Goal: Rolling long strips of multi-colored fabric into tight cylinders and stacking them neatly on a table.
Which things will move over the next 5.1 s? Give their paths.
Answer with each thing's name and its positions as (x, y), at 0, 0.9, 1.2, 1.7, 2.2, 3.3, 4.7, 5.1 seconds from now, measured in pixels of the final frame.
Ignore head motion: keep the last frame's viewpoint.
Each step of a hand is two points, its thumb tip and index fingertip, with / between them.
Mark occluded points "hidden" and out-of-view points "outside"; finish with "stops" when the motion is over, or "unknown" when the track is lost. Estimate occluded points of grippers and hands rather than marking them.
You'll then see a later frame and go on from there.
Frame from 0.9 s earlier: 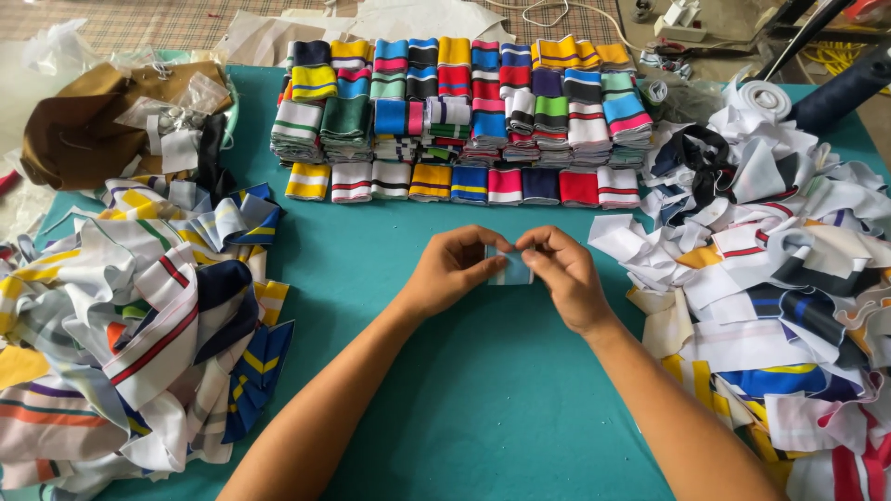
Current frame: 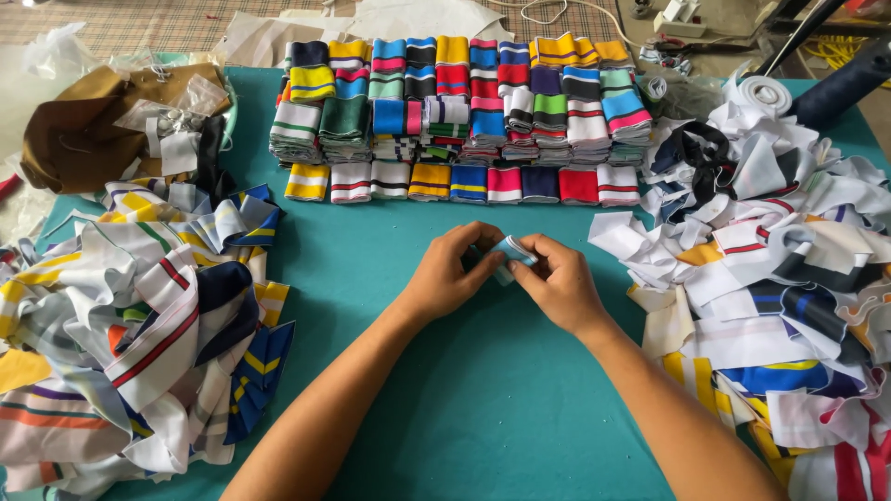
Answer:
light blue striped fabric roll: (512, 256) (312, 180) stops
yellow and white striped fabric strip: hidden hidden hidden hidden hidden hidden (559, 213) (540, 228)
left hand: (504, 254)/(503, 243) (300, 173)/(294, 167) (296, 178)/(289, 171) (296, 214)/(286, 176) (286, 205)/(267, 173) (245, 243)/(228, 230) (302, 239)/(301, 215) (476, 258)/(473, 255)
right hand: (509, 260)/(509, 259) (517, 258)/(516, 247) (515, 258)/(514, 249) (515, 261)/(513, 252) (512, 260)/(510, 255) (505, 272)/(503, 257) (622, 212)/(635, 209) (516, 255)/(524, 231)

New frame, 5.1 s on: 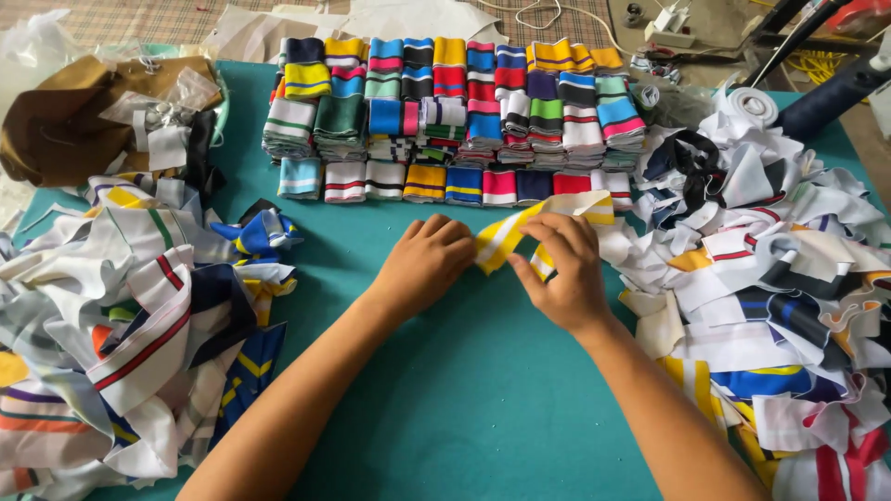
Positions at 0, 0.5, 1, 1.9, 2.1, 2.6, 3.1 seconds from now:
yellow and white striped fabric strip: (536, 227) (520, 262) (500, 348) (474, 306) (478, 313) (471, 315) (470, 316)
left hand: (471, 256)/(468, 253) (507, 300)/(519, 312) (493, 283)/(478, 265) (505, 259)/(503, 217) (500, 252)/(510, 236) (489, 236)/(498, 244) (502, 237)/(494, 248)
right hand: (511, 254)/(520, 230) (532, 247)/(520, 249) (529, 233)/(530, 228) (516, 234)/(515, 238) (526, 241)/(503, 230) (511, 244)/(506, 247) (522, 233)/(523, 262)

